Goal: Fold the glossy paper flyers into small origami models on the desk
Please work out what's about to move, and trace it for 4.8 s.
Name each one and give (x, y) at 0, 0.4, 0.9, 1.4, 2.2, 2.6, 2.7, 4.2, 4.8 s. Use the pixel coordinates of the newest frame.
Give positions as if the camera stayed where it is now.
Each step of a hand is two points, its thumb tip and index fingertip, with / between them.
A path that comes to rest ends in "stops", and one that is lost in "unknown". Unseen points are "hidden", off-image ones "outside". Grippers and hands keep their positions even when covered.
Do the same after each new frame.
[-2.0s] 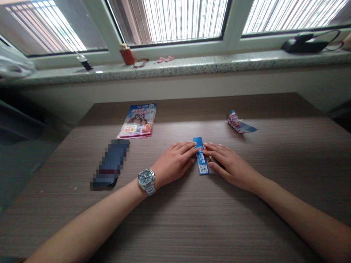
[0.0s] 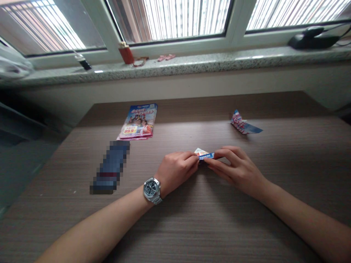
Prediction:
folded colorful paper flyer: (203, 156) (204, 154) (207, 154) (206, 157) (202, 161) stops
left hand: (198, 163)/(200, 161) (196, 160)/(196, 158) (199, 162)/(200, 159) (196, 159)/(196, 160) (196, 159)/(195, 160) (195, 159)/(197, 157) (195, 159)/(197, 157) (194, 162)/(204, 151) (198, 164)/(206, 151)
right hand: (215, 167)/(205, 161) (211, 171)/(204, 164) (210, 169)/(202, 164) (210, 169)/(206, 166) (211, 170)/(209, 168) (213, 169)/(211, 166) (214, 169)/(211, 165) (216, 166)/(213, 154) (216, 165)/(209, 157)

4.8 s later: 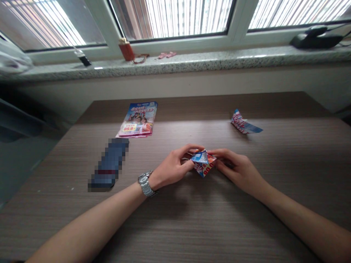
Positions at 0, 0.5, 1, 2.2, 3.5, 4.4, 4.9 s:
folded colorful paper flyer: (203, 162) (201, 164) (202, 165) (206, 172) (206, 158) stops
left hand: (197, 163)/(206, 150) (202, 157)/(202, 153) (203, 161)/(200, 145) (201, 159)/(199, 162) (199, 158)/(198, 147) (200, 159)/(197, 157) (199, 160)/(195, 161)
right hand: (216, 164)/(208, 156) (215, 166)/(205, 158) (211, 165)/(207, 157) (213, 166)/(205, 162) (219, 158)/(213, 157) (217, 159)/(213, 160) (217, 161)/(214, 161)

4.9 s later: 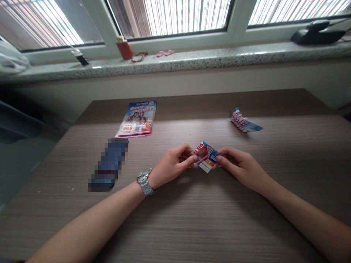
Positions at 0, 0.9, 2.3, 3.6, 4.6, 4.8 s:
folded colorful paper flyer: (206, 156) (206, 155) (205, 157) (207, 166) (205, 155) (203, 154)
left hand: (199, 159)/(194, 160) (197, 161)/(195, 162) (196, 158)/(196, 156) (198, 162)/(203, 153) (191, 157)/(192, 156) (192, 159)/(192, 157)
right hand: (217, 160)/(214, 160) (218, 160)/(215, 160) (217, 158)/(211, 151) (217, 160)/(209, 156) (217, 163)/(211, 151) (215, 162)/(208, 155)

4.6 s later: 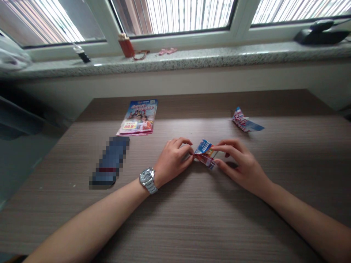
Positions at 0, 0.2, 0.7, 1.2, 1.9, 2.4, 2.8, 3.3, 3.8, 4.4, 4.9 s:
left hand: (192, 156)/(193, 154) (193, 157)/(193, 156) (197, 162)/(206, 151) (203, 171)/(204, 155) (202, 174)/(206, 157) (203, 175)/(204, 160) stops
right hand: (218, 161)/(212, 150) (216, 161)/(209, 154) (214, 161)/(207, 154) (212, 161)/(205, 157) (211, 164)/(207, 162) (208, 168)/(204, 167) (206, 165)/(206, 167) (205, 168)/(205, 167) (209, 173)/(202, 168) (209, 175)/(205, 172) (210, 175)/(203, 170)

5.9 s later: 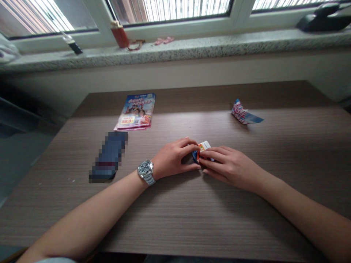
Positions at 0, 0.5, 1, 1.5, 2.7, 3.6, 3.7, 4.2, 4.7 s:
left hand: (201, 167)/(202, 153) (200, 168)/(203, 151) (199, 166)/(202, 152) (197, 164)/(201, 152) (192, 148)/(196, 146) (192, 151)/(199, 140) (193, 152)/(201, 142) (195, 156)/(201, 148) (195, 156)/(198, 147)
right hand: (206, 169)/(198, 161) (209, 169)/(202, 164) (212, 164)/(202, 157) (213, 163)/(203, 159) (217, 151)/(210, 145) (214, 152)/(206, 148) (214, 152)/(206, 148) (211, 153)/(204, 151) (210, 160)/(201, 155)

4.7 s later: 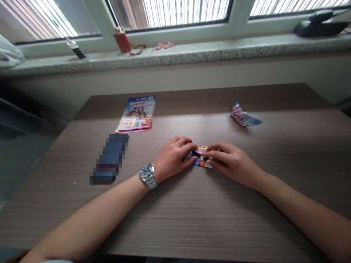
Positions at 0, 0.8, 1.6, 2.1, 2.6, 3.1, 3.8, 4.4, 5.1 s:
folded colorful paper flyer: (202, 156) (203, 153) (204, 147) (203, 153) (203, 154) (203, 155) stops
left hand: (196, 158)/(199, 148) (196, 159)/(199, 154) (199, 166)/(205, 156) (200, 164)/(205, 150) (201, 164)/(202, 154) (200, 164)/(202, 157) stops
right hand: (211, 162)/(202, 156) (217, 158)/(206, 158) (214, 156)/(207, 151) (212, 159)/(204, 154) (211, 162)/(202, 156) (208, 164)/(206, 161) (207, 161)/(207, 162) (207, 162)/(208, 163) (213, 167)/(206, 166)

